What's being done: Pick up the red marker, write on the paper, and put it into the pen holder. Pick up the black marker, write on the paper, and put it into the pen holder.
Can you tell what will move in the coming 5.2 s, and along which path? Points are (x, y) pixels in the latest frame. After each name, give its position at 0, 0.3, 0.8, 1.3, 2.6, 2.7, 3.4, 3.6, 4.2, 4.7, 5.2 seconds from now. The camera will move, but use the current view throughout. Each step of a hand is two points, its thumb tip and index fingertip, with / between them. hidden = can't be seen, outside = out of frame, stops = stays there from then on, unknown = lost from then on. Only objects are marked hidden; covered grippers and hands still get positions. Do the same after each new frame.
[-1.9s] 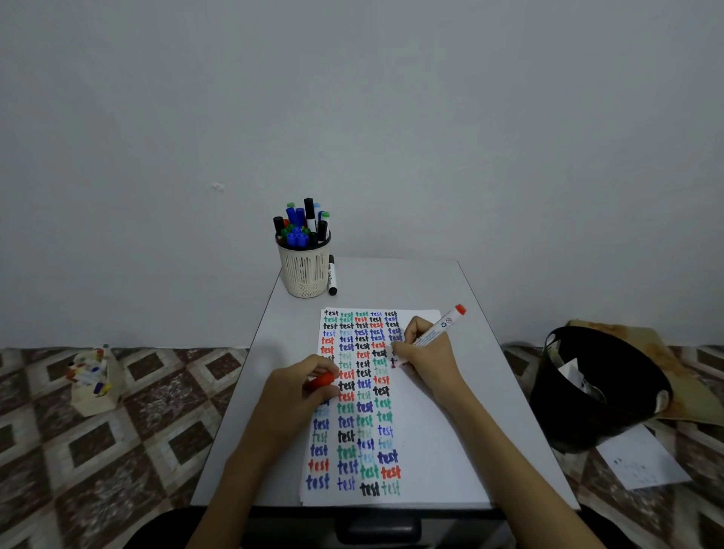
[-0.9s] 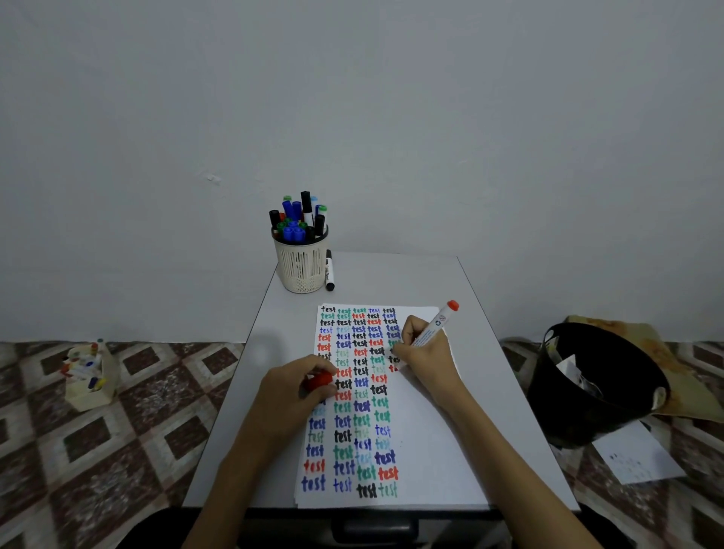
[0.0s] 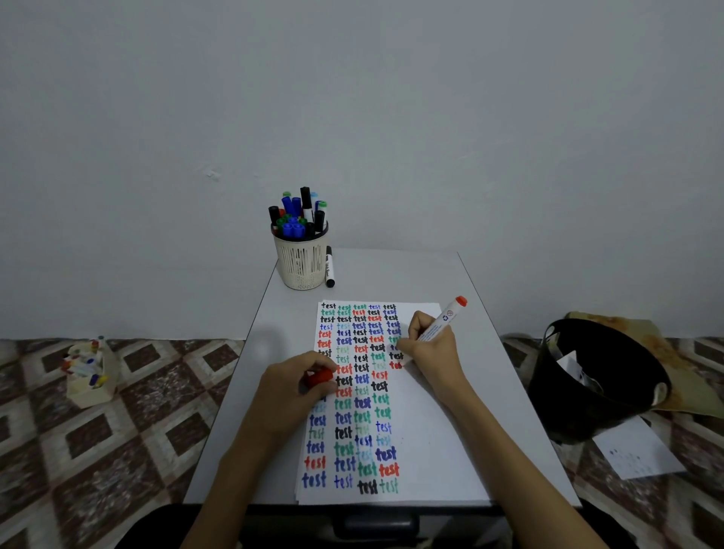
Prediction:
red marker with white barrel: (437, 327) (439, 326) (456, 329) (395, 344) (366, 354) (364, 354) (315, 180) (303, 192) (299, 217) stops
red marker cap: (320, 377) (320, 377) (321, 373) (321, 365) (312, 359) (316, 359) (335, 137) (311, 153) (299, 203) stops
black marker with white barrel: (329, 265) (329, 265) (329, 265) (329, 265) (329, 265) (329, 265) (329, 265) (329, 265) (329, 265) (336, 273) (356, 319)
black marker cap: (330, 283) (330, 283) (330, 283) (330, 283) (330, 283) (330, 283) (330, 283) (330, 283) (330, 283) (328, 306) (324, 337)
left hand: (336, 385)/(334, 372) (338, 384)/(335, 372) (335, 379)/(336, 363) (331, 370)/(327, 345) (320, 365)/(317, 349) (323, 366)/(320, 349) (322, 356)/(311, 332) (321, 356)/(312, 332) (318, 357)/(313, 332) (320, 356)/(313, 333) (329, 351)/(308, 319)
right hand: (399, 346)/(418, 344) (404, 344)/(420, 343) (410, 320)/(433, 329) (384, 347)/(391, 340) (355, 355)/(352, 350) (341, 362)/(336, 343) (325, 152)/(339, 123) (307, 169)/(311, 142) (346, 207)/(339, 180) (339, 287)/(347, 279) (382, 292)/(371, 306)

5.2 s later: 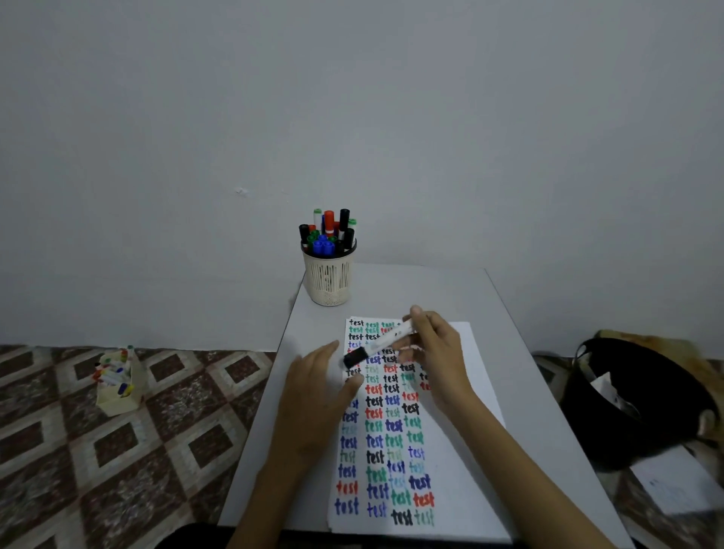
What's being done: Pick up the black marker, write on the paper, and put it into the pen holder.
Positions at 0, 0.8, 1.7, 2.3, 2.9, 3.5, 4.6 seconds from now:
black marker with white barrel: (388, 338) (385, 370) (469, 359) (466, 366) (461, 369) (472, 368) (467, 369)
black marker cap: (355, 357) hidden (356, 397) stops
left hand: (361, 371)/(339, 338) (367, 386)/(374, 380) (371, 402)/(374, 388) stops
right hand: (414, 311)/(402, 325) (365, 376)/(366, 375) (421, 367)/(447, 370) (428, 368)/(450, 371) (430, 377)/(447, 375) (441, 376)/(456, 373) (437, 380)/(454, 377)

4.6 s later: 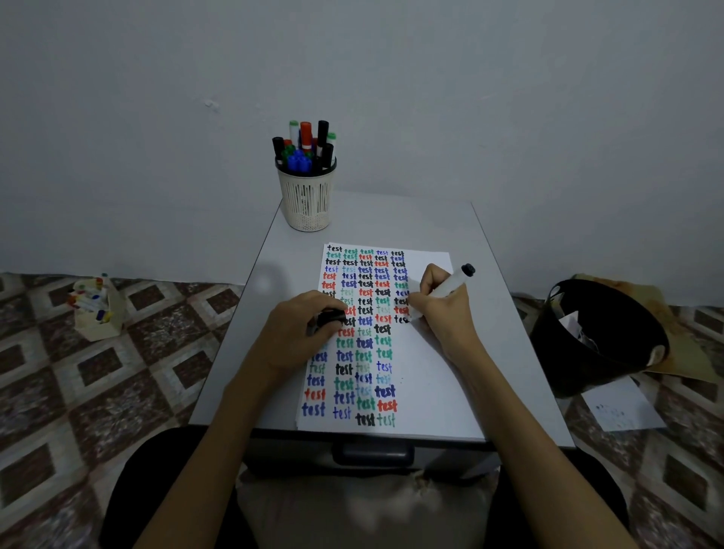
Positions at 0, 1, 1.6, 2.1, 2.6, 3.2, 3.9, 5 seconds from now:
black marker with white barrel: (441, 291) (461, 286) (402, 299) (371, 314) (366, 317) (379, 264) (295, 118) (302, 142)
black marker cap: (330, 317) (332, 309) (337, 309) (323, 308) (321, 308) (351, 255) (294, 80) (302, 117)
left hand: (339, 321)/(344, 306) (340, 311)/(342, 298) (341, 316)/(343, 295) (326, 313)/(332, 299) (326, 312)/(333, 298) (333, 298)/(325, 271) (328, 302)/(323, 271) (341, 312)/(321, 275)
right hand: (411, 303)/(427, 300) (422, 271)/(441, 278) (390, 303)/(392, 295) (360, 318)/(360, 299) (358, 314)/(353, 298) (376, 268)/(374, 257) (302, 113)/(300, 71) (440, 333)/(463, 298)

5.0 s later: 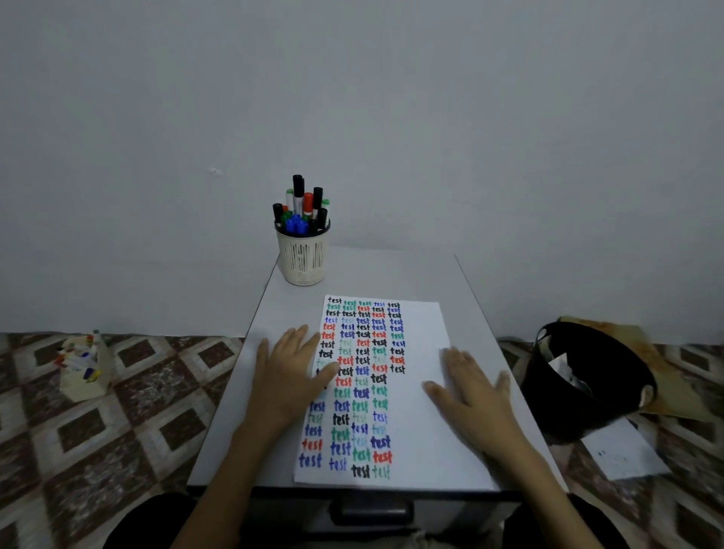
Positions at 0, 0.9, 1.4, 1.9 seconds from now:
white paper sheets with colorful writing: (389, 384) (390, 385) (390, 375) (382, 326)
left hand: (336, 363)/(317, 327) (327, 488)/(326, 423) (330, 463)/(326, 405) (331, 384)/(325, 344)
right hand: (431, 380)/(451, 345) (451, 495)/(436, 444) (449, 473)/(437, 433) (427, 389)/(423, 365)

